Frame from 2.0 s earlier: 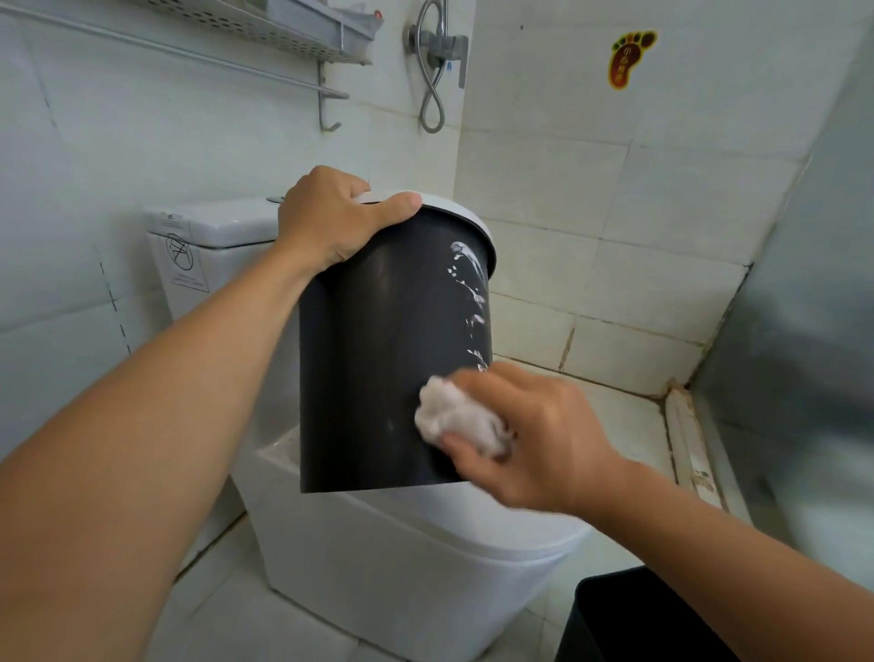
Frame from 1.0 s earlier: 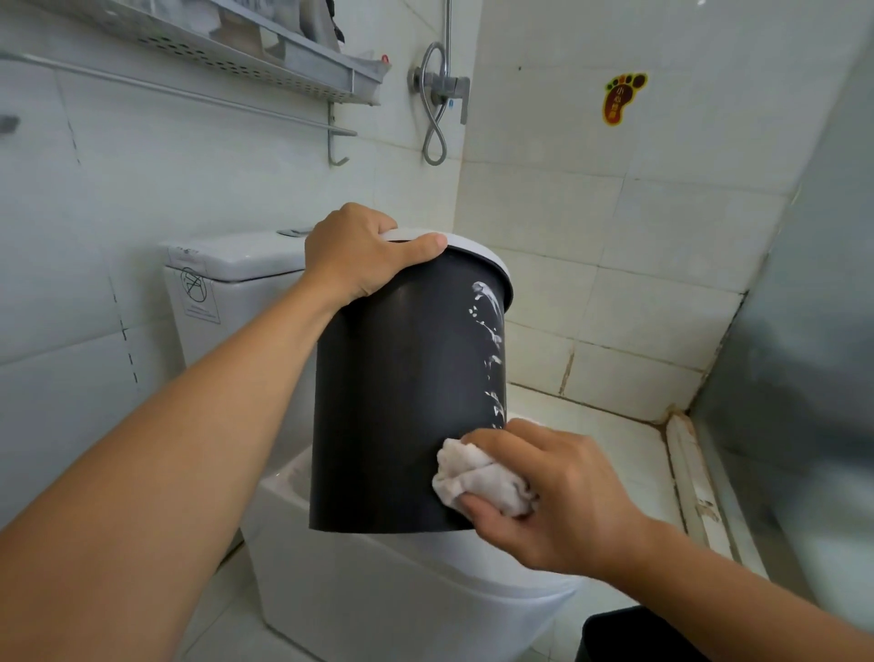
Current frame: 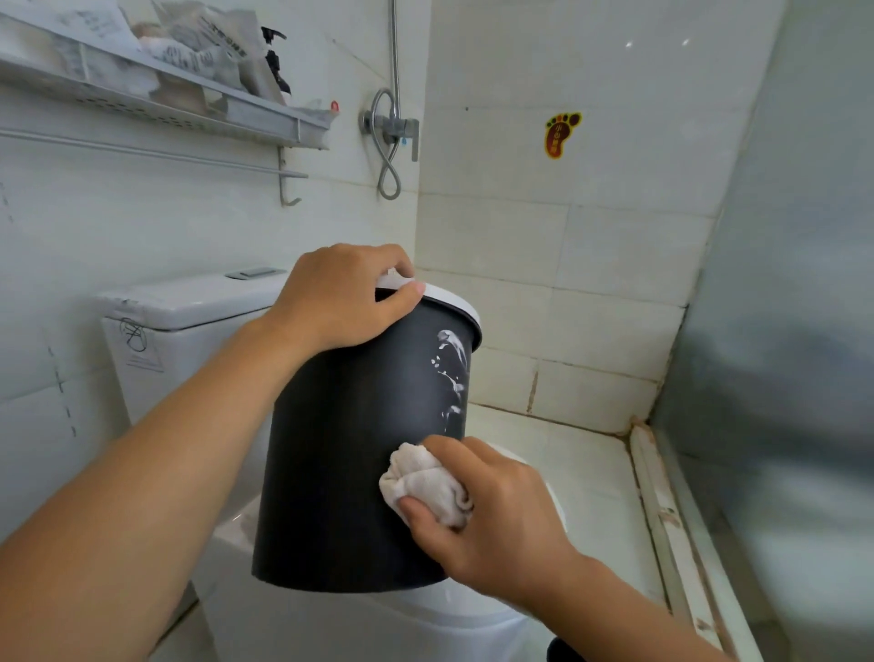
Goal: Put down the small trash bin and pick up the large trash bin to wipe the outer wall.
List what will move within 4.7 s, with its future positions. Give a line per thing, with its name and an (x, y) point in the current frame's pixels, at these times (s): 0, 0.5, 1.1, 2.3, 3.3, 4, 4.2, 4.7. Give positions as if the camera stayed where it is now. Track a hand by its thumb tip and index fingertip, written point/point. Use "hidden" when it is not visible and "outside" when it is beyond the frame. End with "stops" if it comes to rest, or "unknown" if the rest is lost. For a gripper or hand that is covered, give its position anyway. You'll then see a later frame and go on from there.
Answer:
round black trash bin with white rim and deer print: (366, 434) (381, 443) (442, 454) (433, 456) (433, 456) (444, 460) stops
white cleaning cloth: (423, 486) (419, 499) (531, 431) (514, 361) (490, 369) (536, 355) (485, 396) (506, 391)
left hand: (421, 277)/(411, 271) (448, 301)/(395, 305) (470, 302)/(412, 317) (445, 305)/(386, 323) (462, 305)/(401, 323) (474, 310)/(412, 329) stops
right hand: (401, 500)/(419, 469) (399, 517)/(412, 478) (506, 433)/(523, 408) (503, 360)/(517, 331) (471, 377)/(484, 354) (519, 354)/(530, 342) (468, 404)/(470, 371) (489, 401)/(496, 371)

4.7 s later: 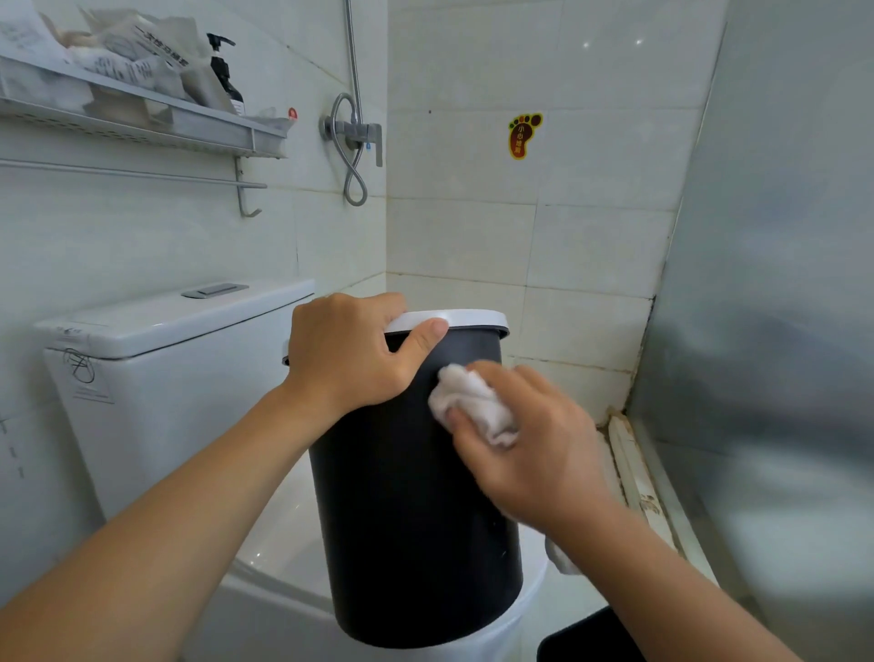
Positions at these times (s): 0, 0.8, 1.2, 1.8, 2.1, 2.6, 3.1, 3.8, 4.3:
round black trash bin with white rim and deer print: (411, 478) (409, 470) (416, 478) (411, 482) (413, 482) (409, 465) (395, 441) stops
white cleaning cloth: (472, 403) (470, 443) (496, 404) (490, 419) (489, 418) (489, 377) (452, 472) (440, 465) (464, 492)
left hand: (433, 319)/(368, 342) (425, 313)/(361, 336) (423, 319)/(362, 345) (414, 323)/(353, 347) (416, 323)/(354, 345) (443, 327)/(425, 303) (427, 299)/(395, 308) (420, 299)/(392, 305) (418, 296)/(391, 301)
right hand: (456, 415)/(462, 383) (455, 451)/(459, 419) (479, 414)/(486, 391) (470, 432)/(487, 410) (469, 427)/(484, 404) (467, 375)/(485, 367) (437, 486)/(441, 459) (428, 480)/(425, 446) (450, 505)/(451, 479)

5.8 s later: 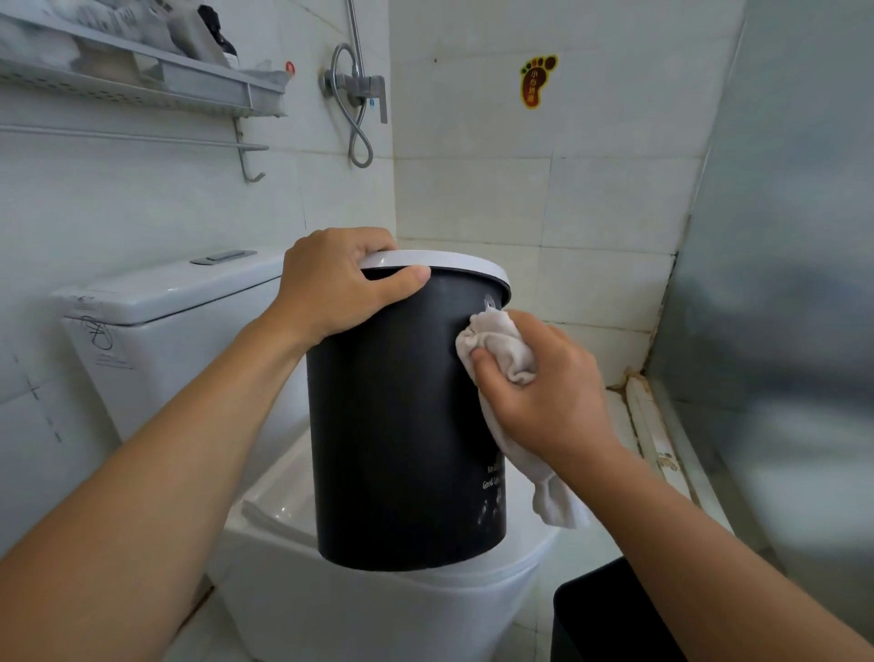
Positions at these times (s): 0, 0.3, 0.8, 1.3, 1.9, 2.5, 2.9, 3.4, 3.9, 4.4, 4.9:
round black trash bin with white rim and deer print: (406, 412) (395, 398) (410, 421) (421, 425) (412, 424) (408, 426) (407, 422) (417, 426) (411, 429) stops
white cleaning cloth: (497, 354) (471, 445) (513, 335) (485, 338) (490, 330) (500, 329) (500, 336) (544, 342) (542, 353) (515, 332) (531, 333)
left hand: (422, 263)/(390, 277) (401, 255)/(366, 274) (424, 268)/(387, 281) (457, 267)/(414, 277) (429, 266)/(391, 284) (410, 268)/(371, 287) (409, 266)/(369, 284) (441, 274)/(396, 287) (423, 277)/(382, 292) (406, 271)/(367, 288) (418, 273)/(378, 291)
right hand: (480, 351)/(491, 338) (453, 460)/(462, 439) (494, 326)/(510, 330) (465, 343)/(481, 339) (469, 327)/(493, 334) (481, 320)/(498, 331) (474, 335)/(496, 344) (527, 318)/(538, 339) (526, 336)/(538, 355) (502, 323)/(507, 324) (517, 331)/(532, 347)

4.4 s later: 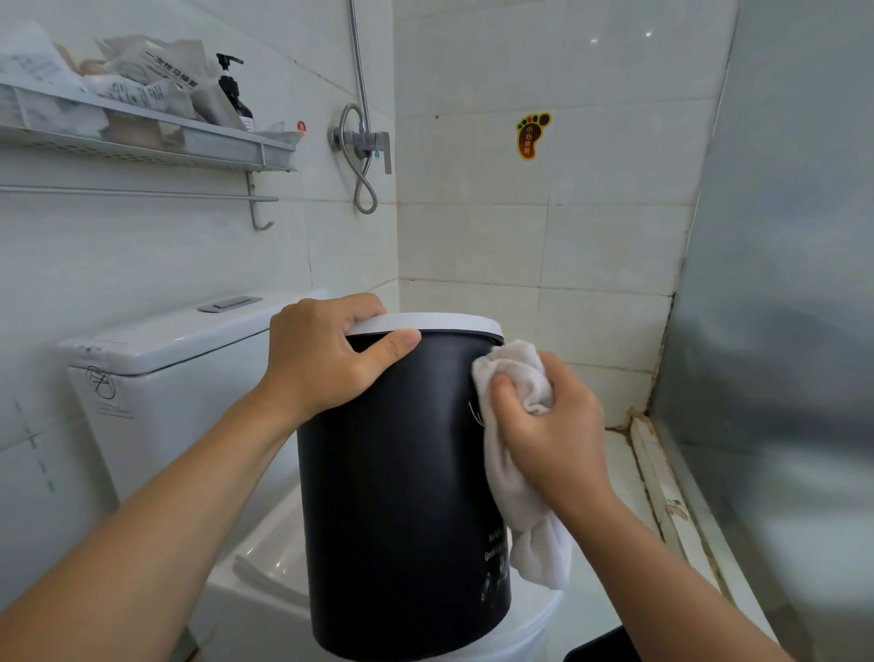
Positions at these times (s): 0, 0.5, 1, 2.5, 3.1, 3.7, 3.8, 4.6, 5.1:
round black trash bin with white rim and deer print: (403, 486) (408, 485) (403, 478) (373, 429) (360, 435) (356, 438) (355, 437) (359, 437) (367, 433)
white cleaning cloth: (515, 386) (530, 386) (488, 410) (472, 469) (471, 484) (470, 492) (460, 507) (481, 498) (427, 538)
left hand: (407, 328)/(369, 343) (419, 330)/(380, 345) (408, 327)/(360, 340) (413, 333)/(373, 304) (397, 329)/(351, 302) (386, 328)/(339, 305) (385, 328)/(337, 306) (390, 331)/(342, 306) (406, 328)/(359, 303)
right hand: (501, 377)/(507, 378) (517, 384)/(532, 401) (470, 418)/(471, 396) (464, 490)/(460, 459) (465, 502)/(459, 472) (470, 516)/(457, 494) (457, 530)/(436, 504) (472, 515)/(469, 501) (435, 562)/(396, 525)

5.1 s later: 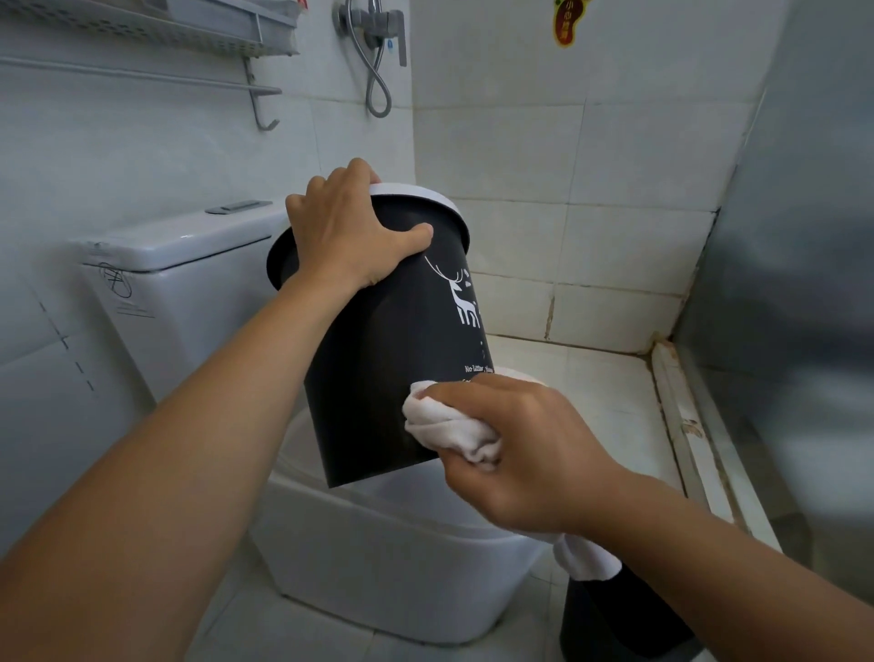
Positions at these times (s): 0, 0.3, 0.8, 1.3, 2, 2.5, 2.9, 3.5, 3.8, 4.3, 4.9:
round black trash bin with white rim and deer print: (386, 334) (383, 337) (377, 342) (419, 340) (438, 353) (434, 350) (432, 350) (428, 349) (433, 354) (433, 354) (430, 338)
white cleaning cloth: (449, 426) (482, 392) (490, 365) (524, 331) (546, 278) (479, 335) (482, 357) (462, 379) (517, 279) (512, 276) (501, 320)
left hand: (426, 222)/(374, 195) (418, 221)/(364, 192) (409, 226)/(354, 200) (410, 217)/(366, 201) (492, 231)/(462, 193) (461, 200)/(452, 192) (457, 198)/(452, 192) (452, 196)/(448, 190) (478, 216)/(463, 192) (476, 213)/(463, 189) (466, 199)/(449, 185)
right hand: (457, 447)/(418, 413) (482, 415)/(460, 376) (479, 381)/(476, 363) (512, 340)/(507, 323) (529, 286)/(532, 249) (476, 356)/(455, 304) (482, 374)/(462, 332) (463, 393)/(438, 354) (503, 288)/(505, 238) (498, 287)/(502, 241) (490, 336)/(484, 288)

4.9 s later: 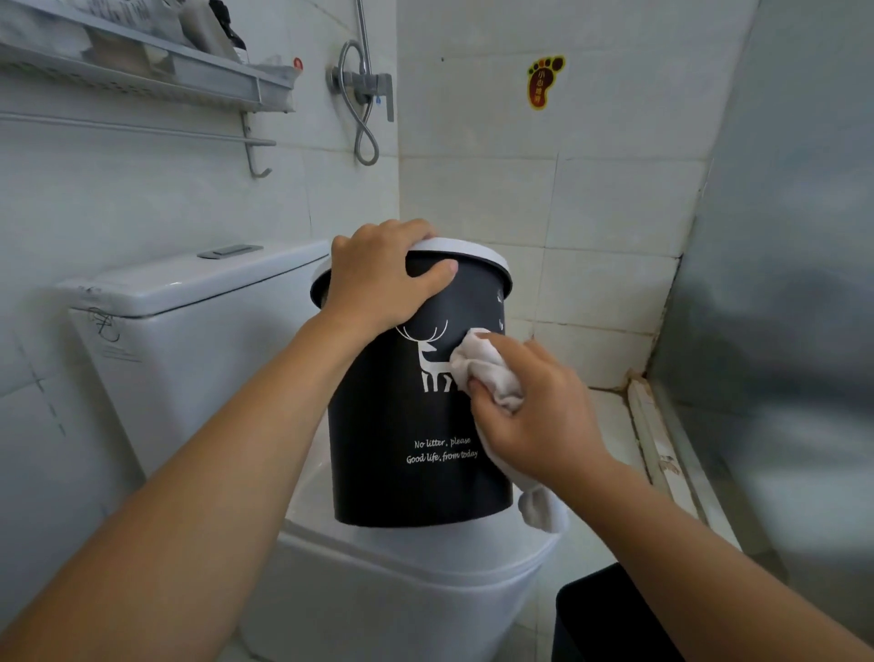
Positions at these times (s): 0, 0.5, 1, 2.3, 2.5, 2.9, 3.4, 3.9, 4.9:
round black trash bin with white rim and deer print: (417, 384) (414, 389) (404, 394) (411, 395) (396, 378) (394, 377) (394, 377) (418, 409) (419, 422)
white cleaning cloth: (485, 369) (502, 336) (478, 361) (460, 356) (431, 448) (467, 378) (437, 440) (451, 422) (508, 318)
left hand: (452, 255)/(435, 241) (445, 263)/(428, 256) (420, 267)/(409, 259) (441, 269)/(423, 259) (402, 253)/(382, 254) (403, 252)/(382, 253) (386, 249)/(363, 260) (413, 266)/(412, 264) (441, 268)/(402, 278)
right hand: (475, 384)/(469, 338) (489, 338)/(490, 304) (470, 371)/(467, 337) (452, 368)/(447, 334) (431, 468)/(406, 428) (456, 385)/(458, 370) (436, 454)/(419, 432) (450, 446)/(436, 406) (499, 327)/(499, 306)

